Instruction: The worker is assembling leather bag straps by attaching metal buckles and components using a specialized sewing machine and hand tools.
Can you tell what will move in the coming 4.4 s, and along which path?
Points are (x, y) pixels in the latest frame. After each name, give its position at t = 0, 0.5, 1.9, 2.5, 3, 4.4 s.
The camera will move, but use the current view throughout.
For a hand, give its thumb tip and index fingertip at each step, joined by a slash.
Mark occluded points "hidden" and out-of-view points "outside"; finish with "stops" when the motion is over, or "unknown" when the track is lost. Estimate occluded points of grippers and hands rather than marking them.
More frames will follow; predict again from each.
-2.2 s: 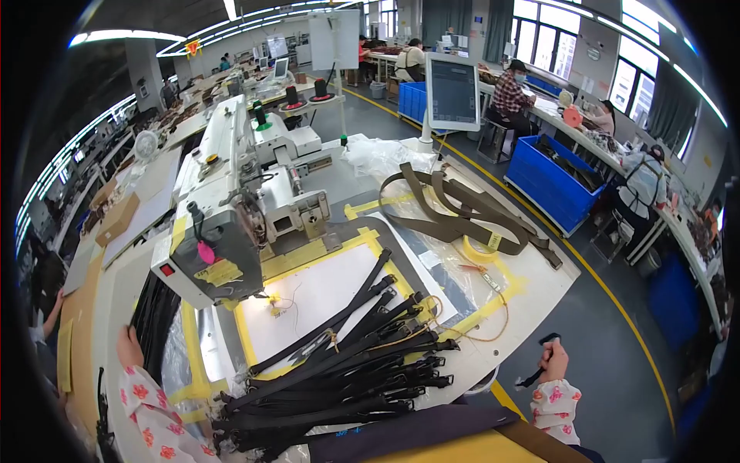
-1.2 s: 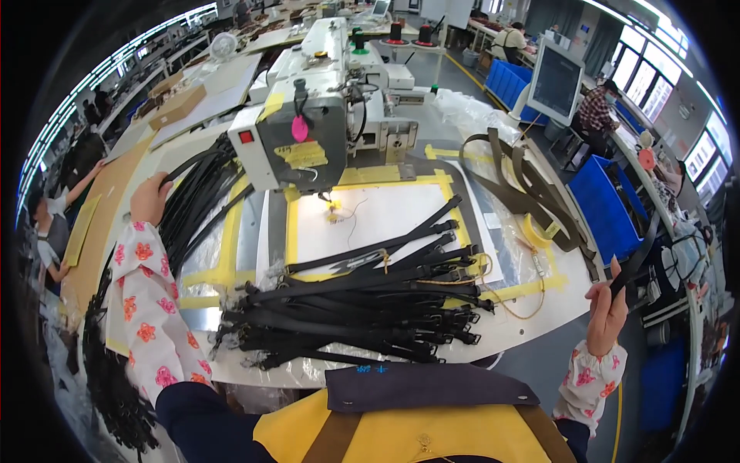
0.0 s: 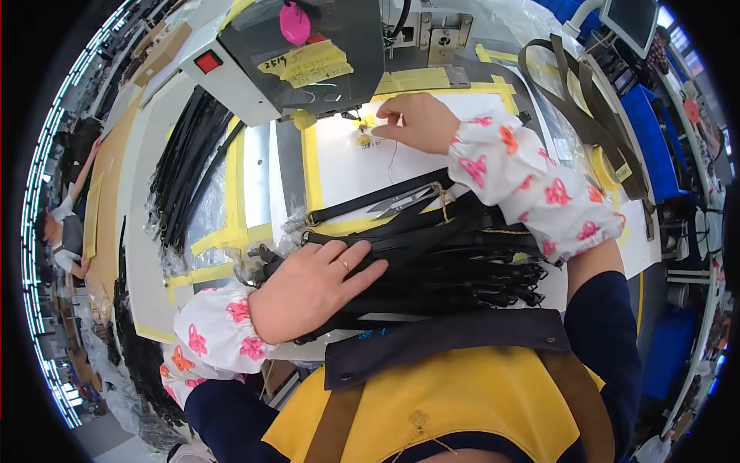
metal thread snips: (405, 200) (405, 200) (405, 200) (395, 207) (464, 99) (422, 118)
thin sewing thread: hidden hidden (352, 154) (354, 153) (360, 144) (362, 130)
left hand: (347, 291)/(374, 257) (349, 150)/(363, 120) (345, 161)/(341, 162) (348, 158)/(346, 159) (352, 149)/(349, 155) (360, 133)/(355, 142)
right hand: (377, 132)/(386, 120) (370, 155)/(375, 153) (546, 206)/(546, 192) (424, 205)/(418, 195) (485, 111)/(465, 96) (418, 126)/(419, 122)

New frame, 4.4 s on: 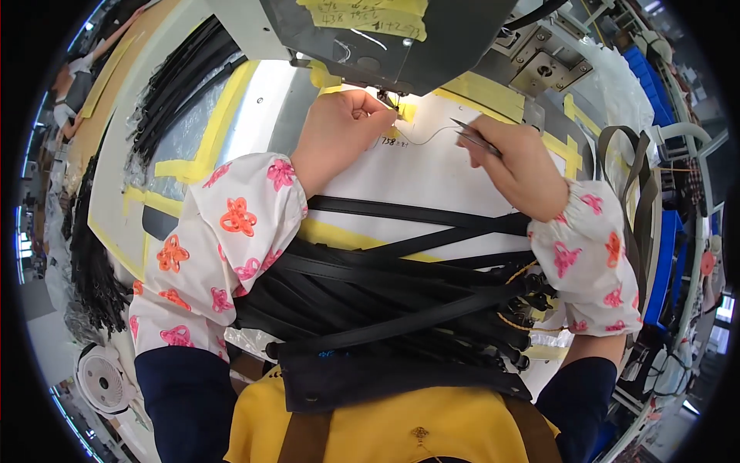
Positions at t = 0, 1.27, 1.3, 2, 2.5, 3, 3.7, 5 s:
metal thread snips: (478, 139) (463, 142) (463, 141) (465, 142) (468, 132) (468, 125) (483, 119) (481, 122)
thin sewing thread: (398, 113) (397, 111) (397, 111) (401, 115) (420, 116) (445, 133) (396, 115) (397, 111)
left hand: (393, 116)/(382, 123) (391, 113)/(382, 121) (391, 113)/(382, 121) (392, 120)/(386, 124) (412, 121)/(401, 127) (435, 142)/(429, 143) (389, 120)/(382, 128) (387, 116)/(384, 120)
right hand: (467, 145)/(470, 141) (444, 145)/(452, 151) (444, 145)/(452, 152) (445, 145)/(453, 153) (457, 126)/(452, 151) (463, 132)/(454, 150) (454, 123)/(456, 134) (453, 124)/(453, 134)

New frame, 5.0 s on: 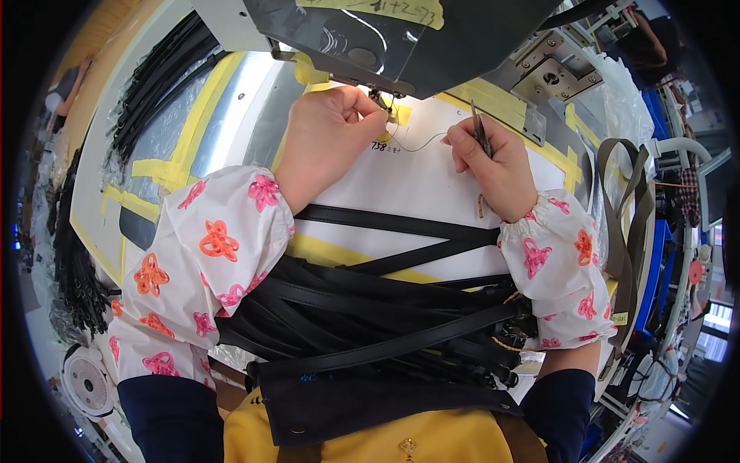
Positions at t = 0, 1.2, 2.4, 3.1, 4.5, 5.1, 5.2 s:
metal thread snips: (480, 131) (439, 102) (434, 102) (442, 102) (447, 103) (416, 164) (420, 164)
thin sewing thread: (388, 115) (390, 114) (390, 112) (355, 165) (334, 151) (376, 169) (379, 177)
left hand: (377, 119)/(373, 123) (380, 120)/(376, 125) (382, 117)/(375, 123) (345, 162)/(343, 164) (320, 148)/(315, 149) (365, 168)/(365, 165) (364, 176)/(363, 172)
right hand: (450, 131)/(448, 142) (401, 104)/(399, 104) (401, 107)/(401, 107) (414, 109)/(414, 116) (412, 114)/(415, 118) (399, 174)/(413, 167) (404, 175)/(419, 168)

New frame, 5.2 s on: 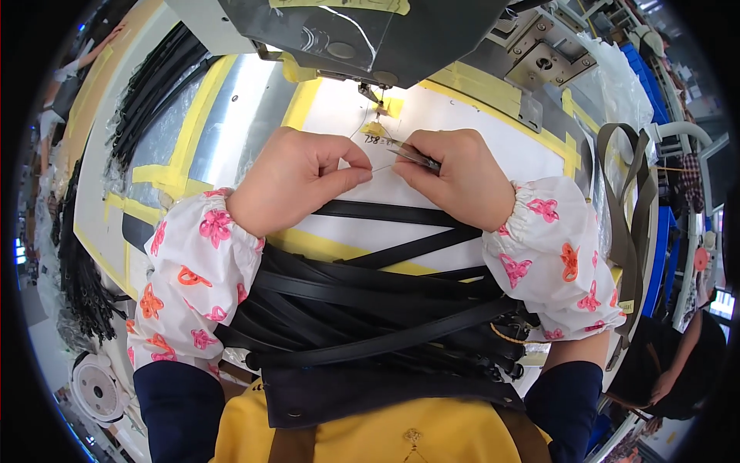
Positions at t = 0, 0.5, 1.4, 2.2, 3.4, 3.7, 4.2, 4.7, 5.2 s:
metal thread snips: (414, 155) (403, 162) (412, 145) (434, 123) (419, 96) (413, 95) (440, 130) (452, 207) (452, 181)
thin sewing thread: (373, 170) (370, 157) (390, 146) (378, 112) (380, 107) (381, 106) (398, 122) (391, 168) (409, 188)
left hand: (358, 170)/(357, 166) (359, 161)/(354, 160) (380, 147)/(374, 147) (370, 113)/(361, 120) (376, 107)/(367, 115) (377, 108)/(367, 118) (377, 142)/(388, 119) (398, 226)/(410, 214) (396, 200)/(397, 192)
right hand: (398, 167)/(413, 160) (397, 176)/(423, 161) (405, 151)/(408, 142) (409, 129)/(426, 130) (396, 104)/(404, 97) (379, 101)/(397, 98) (425, 141)/(427, 134) (439, 227)/(442, 219) (428, 202)/(434, 194)

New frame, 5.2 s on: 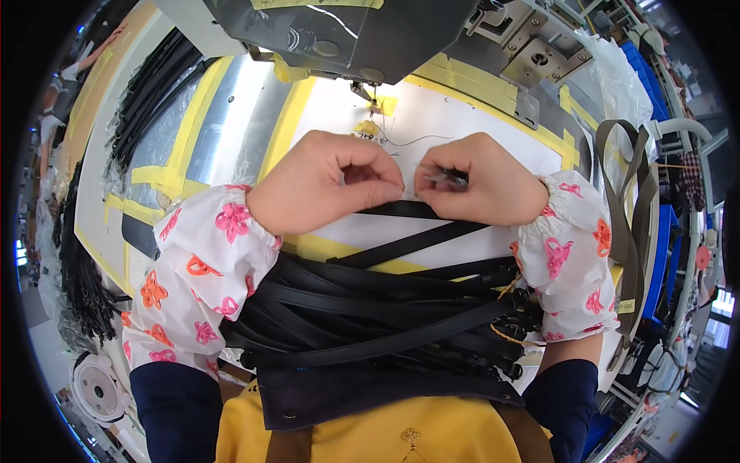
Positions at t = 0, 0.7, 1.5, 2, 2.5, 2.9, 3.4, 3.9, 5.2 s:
metal thread snips: (447, 179) (438, 138) (398, 107) stops
thin sewing thread: (404, 188) (363, 100) (366, 99) (369, 101) stops
left hand: (391, 200)/(392, 191) (356, 100)/(347, 104) (358, 100)/(351, 106) (359, 105)/(352, 109) (363, 102)/(354, 107) (362, 105)/(353, 110) (367, 105)/(356, 113) stops
right hand: (423, 201)/(429, 193) (413, 150)/(428, 151) (393, 119)/(415, 114) (389, 119)/(411, 113) (393, 121)/(410, 119) (398, 112)/(409, 107) (397, 113)/(408, 107) (390, 115)/(409, 114) (388, 116)/(407, 115)

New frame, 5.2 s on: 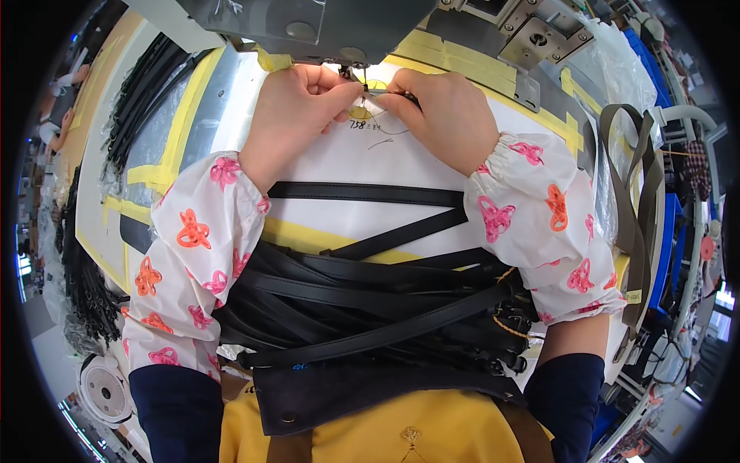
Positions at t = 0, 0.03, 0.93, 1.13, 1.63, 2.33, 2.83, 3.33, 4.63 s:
metal thread snips: (394, 94) (395, 94) (397, 99) (393, 98) (382, 99) (395, 102) (385, 115) (446, 101) (479, 135)
thin sewing thread: (364, 88) (365, 88) (364, 88) (365, 89) (365, 89) (365, 90) (362, 97) (320, 94) (287, 85)
left hand: (360, 89)/(347, 100) (360, 89)/(348, 100) (359, 87)/(347, 101) (359, 90)/(348, 104) (359, 90)/(349, 103) (360, 89)/(348, 101) (336, 107)/(355, 97) (285, 101)/(283, 98) (246, 86)/(239, 89)
right hand: (381, 101)/(402, 100) (382, 101)/(402, 100) (391, 109)/(407, 106) (386, 107)/(402, 105) (381, 116)/(403, 108) (388, 113)/(407, 106) (380, 125)/(389, 114) (437, 114)/(449, 105) (511, 212)/(521, 208)

